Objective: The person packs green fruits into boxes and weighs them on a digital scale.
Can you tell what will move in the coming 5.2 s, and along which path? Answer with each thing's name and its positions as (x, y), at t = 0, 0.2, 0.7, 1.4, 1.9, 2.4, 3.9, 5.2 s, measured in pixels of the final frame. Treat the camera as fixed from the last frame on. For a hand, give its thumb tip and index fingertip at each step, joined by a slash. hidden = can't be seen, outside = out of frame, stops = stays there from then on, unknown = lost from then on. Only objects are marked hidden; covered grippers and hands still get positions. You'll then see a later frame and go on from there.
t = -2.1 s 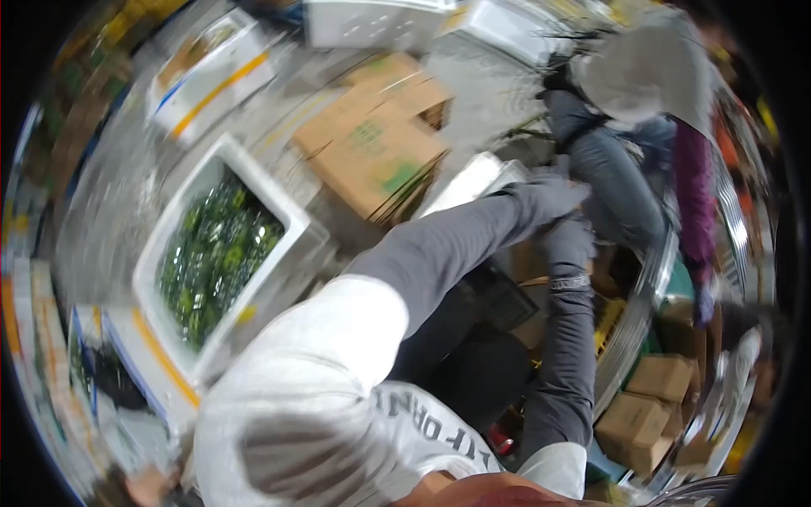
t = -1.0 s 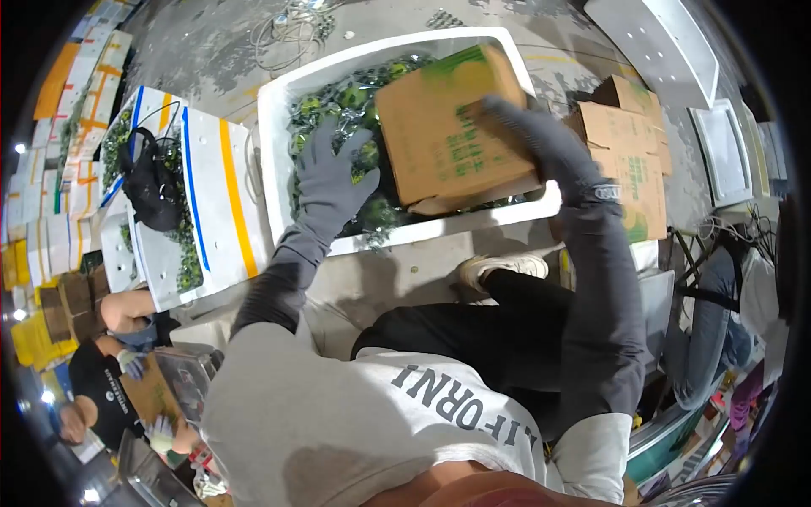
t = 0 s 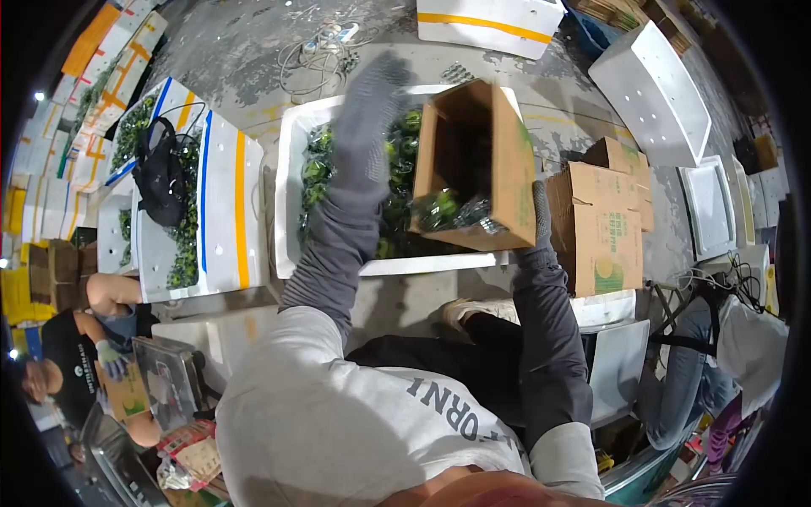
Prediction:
printed cardboard box: (474, 165) (524, 148) (679, 315) (633, 387) (627, 407) (632, 408) (618, 407) (618, 402)
bunch of wrapped green fruits: (456, 212) (513, 183) (642, 353) (598, 385) (608, 393) (622, 395) (611, 384) (611, 384)
wrapped green fruit: hidden hidden hidden (541, 184) (618, 316) (642, 384) (601, 454) hidden
wrapped green fruit: hidden hidden hidden hidden hidden hidden (474, 166) (631, 382)
left hand: (398, 95)/(399, 63) (393, 121)/(370, 103) (410, 169)/(399, 133) (551, 206)/(562, 148) (643, 433)/(672, 407) (647, 381)/(657, 372) (486, 177)/(471, 154) (634, 380)/(643, 358)
right hand: (538, 186)/(516, 175) (579, 184)/(553, 167) (662, 336)/(655, 314) (613, 429)/(623, 413) (607, 445)/(619, 427) (599, 405)/(589, 389) (598, 451)/(607, 452) (608, 440)/(613, 437)

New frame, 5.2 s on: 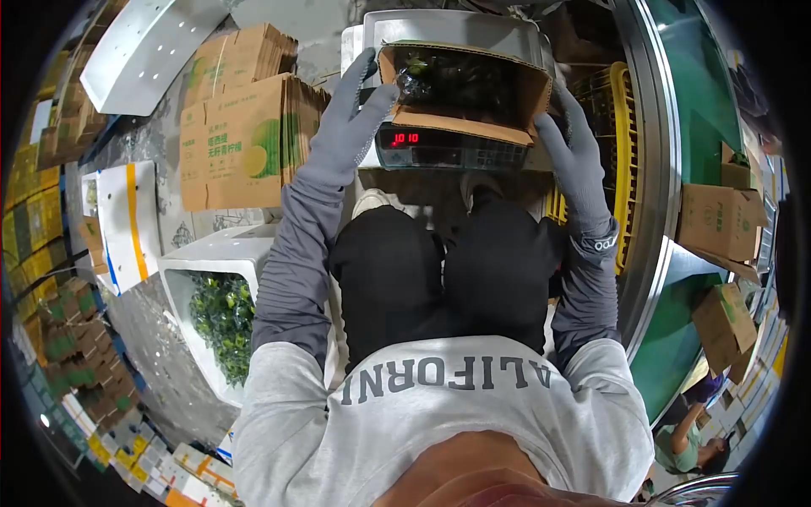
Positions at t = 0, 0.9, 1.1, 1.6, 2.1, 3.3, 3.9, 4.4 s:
printed cardboard box: (464, 91) (462, 25) (471, 41) (698, 278) (706, 302) stops
printed cardboard box: (233, 143) (233, 143) (233, 143) (233, 143) (233, 143) (254, 146) (313, 33) (457, 46)
bunch of wrapped green fruits: (456, 86) (466, 20) (471, 37) (710, 312) hidden hidden hidden hidden
left hand: (389, 89)/(371, 56) (395, 17)/(411, 22) (431, 37)/(450, 43) (725, 331)/(717, 263) (661, 139)/(618, 31) (210, 177)/(206, 182) (192, 46)/(237, 33) outside
right hand: (543, 116)/(554, 90) (533, 15)/(520, 16) (566, 80)/(548, 64) (694, 349)/(704, 359) (679, 350)/(711, 356) (273, 176)/(282, 165) (349, 103)/(334, 53) (477, 31)/outside

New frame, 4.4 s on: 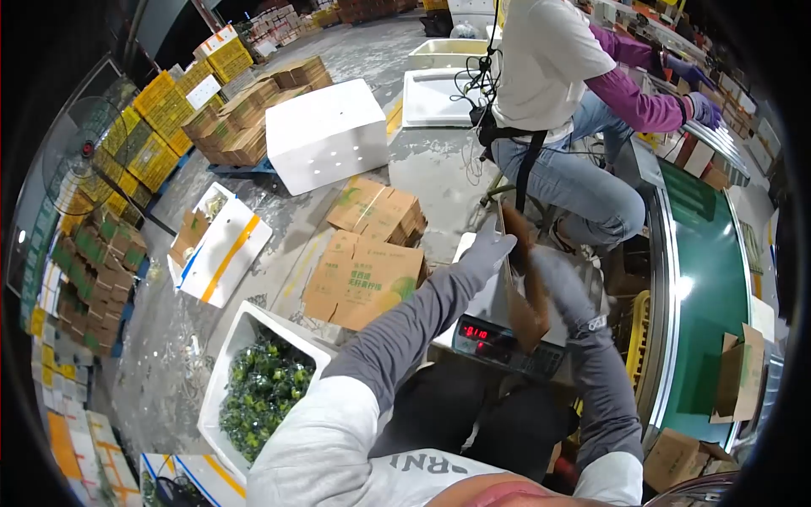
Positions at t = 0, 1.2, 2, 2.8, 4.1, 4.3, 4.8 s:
printed cardboard box: (523, 276) (529, 278) (527, 266) (517, 274) (470, 296) (473, 299) (499, 293)
bunch of wrapped green fruits: hidden hidden hidden hidden (328, 334) (458, 326) (488, 289)
left hand: (517, 236)/(502, 220) (529, 236)/(528, 220) (460, 260)/(464, 245) (473, 361)/(486, 344) (326, 362)/(334, 324) (465, 335)/(492, 285) (261, 363)/(241, 358)
right hand: (534, 271)/(535, 245) (546, 246)/(536, 235) (506, 280)/(541, 245) (500, 288)/(530, 253) (525, 299)/(501, 294) (531, 301)/(510, 296) (553, 311)/(534, 298)

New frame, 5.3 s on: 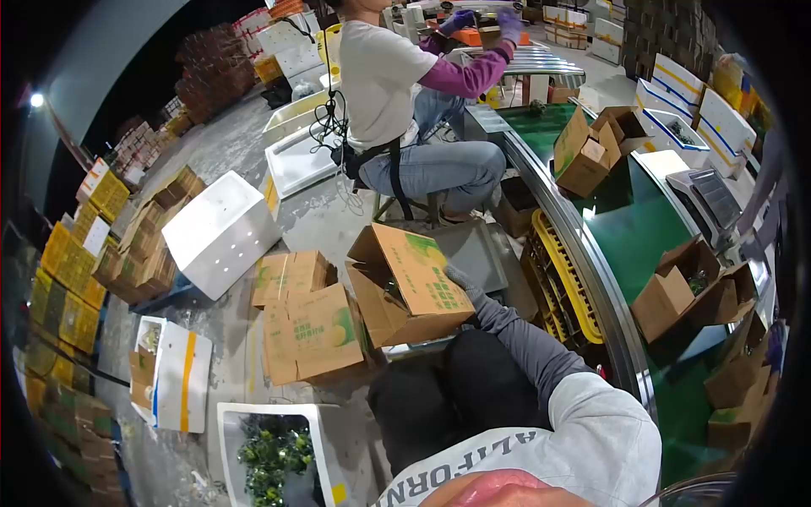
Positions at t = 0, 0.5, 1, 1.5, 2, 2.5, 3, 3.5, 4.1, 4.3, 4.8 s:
printed cardboard box: (407, 286) (407, 289) (416, 278) (434, 269) (441, 249) (440, 264) (440, 264) (437, 258) (434, 254) (430, 257) (613, 197)
bunch of wrapped green fruits: (392, 290) (394, 293) (410, 288) hidden hidden hidden hidden hidden hidden hidden hidden
bunch of wrapped green fruits: hidden hidden (242, 413) (414, 245) (427, 240) (432, 274) (432, 274) (432, 274) (435, 262) (420, 265) hidden
left hand: (311, 467)/(297, 466) (321, 478)/(300, 471) (230, 422)/(216, 397) (434, 272)/(430, 243) (447, 269)/(436, 251) (414, 270)/(414, 256) (365, 296)/(362, 287) (400, 281)/(386, 264) (402, 262)/(406, 266) (397, 265)/(412, 268) (579, 192)/(589, 204)
right hand: (450, 267)/(431, 271) (451, 267)/(433, 271) (464, 263)/(444, 264) (474, 263)/(451, 265) (479, 259)/(457, 259) (479, 289)/(465, 290) (467, 253)/(460, 242) (438, 270)/(433, 263) (450, 250)/(460, 250) (478, 241)/(480, 244) (545, 281)/(526, 287)

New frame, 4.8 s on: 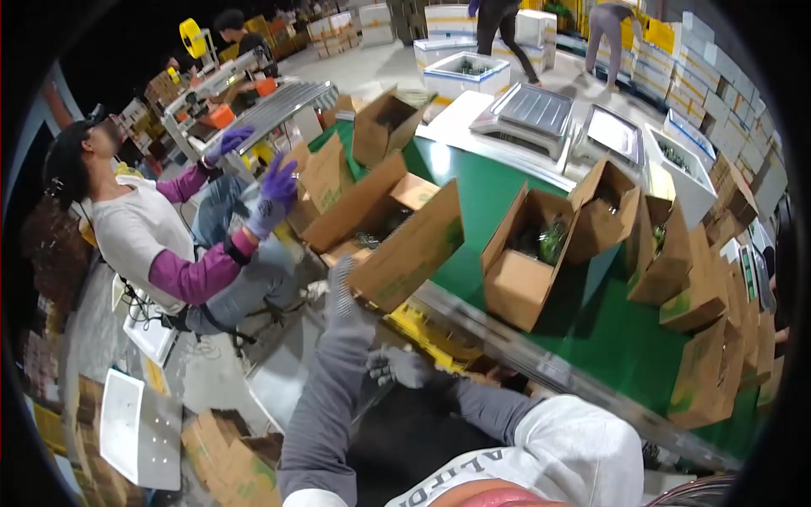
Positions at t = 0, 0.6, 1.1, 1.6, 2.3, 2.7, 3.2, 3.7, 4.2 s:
printed cardboard box: (387, 232) (442, 223) stops
printed cardboard box: (241, 479) (241, 479) (248, 477) (233, 484) (292, 381) (283, 367) (275, 372) (278, 371) (289, 379)
left hand: (343, 257)/(368, 254) (281, 368)/(274, 358) outside outside (252, 359)/(256, 352) (254, 363)/(228, 347) (254, 378)/(246, 369) (249, 367)/(245, 361) (244, 339)/(235, 344)
right hand: (384, 342)/(369, 359) (395, 335)/(380, 350) (252, 433)/(261, 435) (260, 472)/(244, 441) (265, 387)/(273, 371) (277, 374)/(282, 358) (257, 342)/(262, 337) (238, 350)/(247, 344) (263, 363)/(266, 338)

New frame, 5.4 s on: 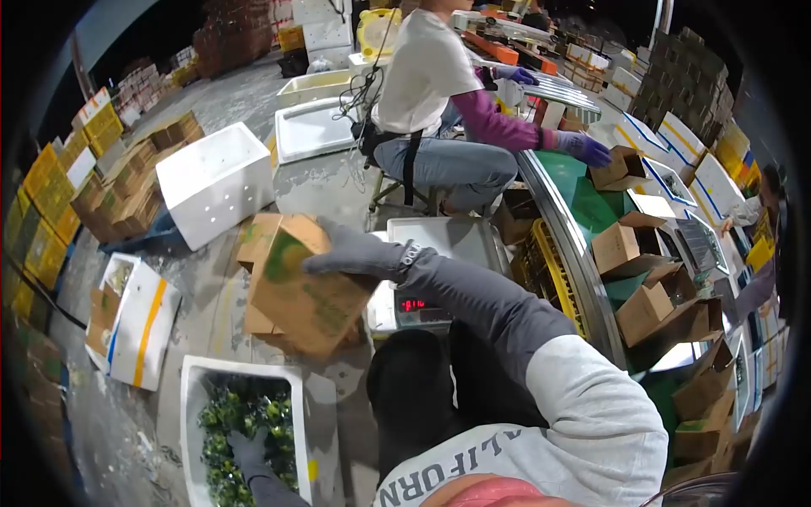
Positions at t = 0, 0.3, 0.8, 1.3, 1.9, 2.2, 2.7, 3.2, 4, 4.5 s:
printed cardboard box: (310, 285) (240, 380) (228, 443) (253, 453) (233, 408) (232, 347) (340, 221) (404, 232) (462, 231) (452, 234)
wrapped green fruit: hidden hidden hidden hidden (155, 444) (169, 339) (261, 187) (349, 210) hidden hidden
bunch of wrapped green fruits: hidden hidden hidden hidden hidden (210, 483) (249, 447) (265, 253) (450, 219) (439, 235)
left hand: (264, 430)/(232, 430) (276, 454)/(264, 447) (251, 504)/(225, 505) (230, 484)/(224, 480) (171, 428)/(167, 421) (212, 463)/(190, 471) (267, 446)/(247, 436) (261, 267)/(254, 240) (454, 235)/(444, 204) (419, 227)/(417, 202)
right hand: (308, 268)/(321, 226) (234, 341)/(238, 338) (190, 427)/(195, 408) (228, 428)/(230, 424) (239, 371)/(235, 383) (250, 321)/(239, 330) (356, 217)/(330, 229) (454, 213)/(425, 216) (501, 240)/(473, 239) (450, 271)/(435, 281)

